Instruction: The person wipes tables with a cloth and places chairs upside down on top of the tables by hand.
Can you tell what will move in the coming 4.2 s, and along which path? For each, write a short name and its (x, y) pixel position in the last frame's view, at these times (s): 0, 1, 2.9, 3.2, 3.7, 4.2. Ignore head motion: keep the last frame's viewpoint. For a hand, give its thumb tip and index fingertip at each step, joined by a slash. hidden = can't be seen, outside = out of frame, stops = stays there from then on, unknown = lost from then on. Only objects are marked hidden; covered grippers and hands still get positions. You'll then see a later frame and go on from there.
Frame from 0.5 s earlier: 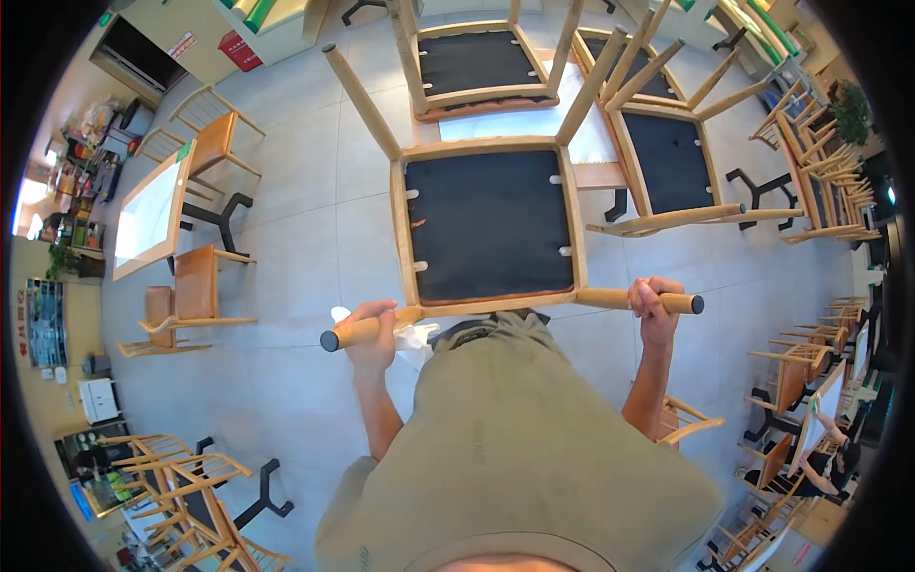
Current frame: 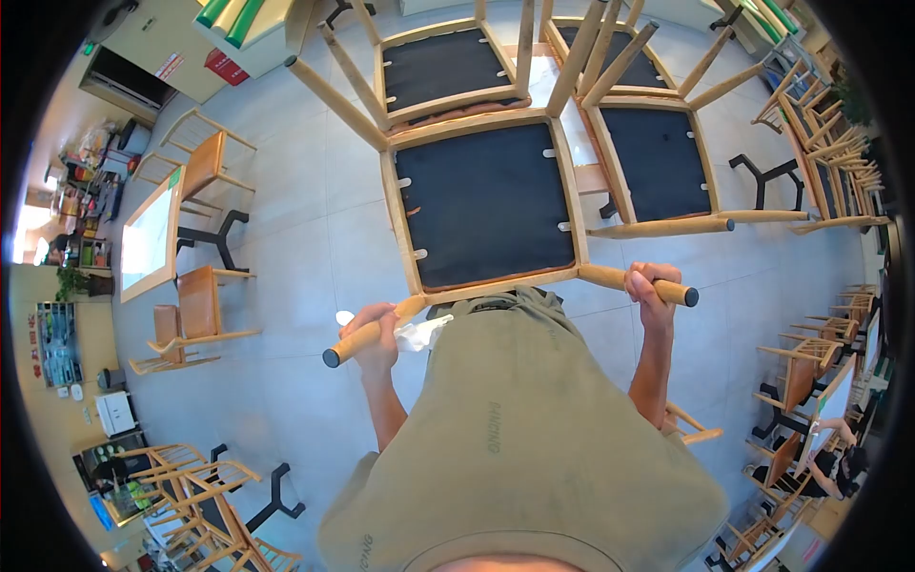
wooden chair with padded seat: (483, 204) (468, 189) (398, 61) stops
white cloth: (412, 333) (415, 288) (243, 390) (184, 365) (158, 341) (155, 291)
left hand: (388, 314)/(392, 309) (387, 279)/(392, 273) (225, 364)/(226, 363) (158, 367)/(164, 364) (145, 357)/(148, 347) (140, 305)/(144, 295)
right hand: (635, 275)/(650, 297) (587, 233)/(605, 244) (385, 310)/(392, 315) (251, 252)/(259, 251) (157, 324)/(161, 314) (155, 282)/(163, 283)

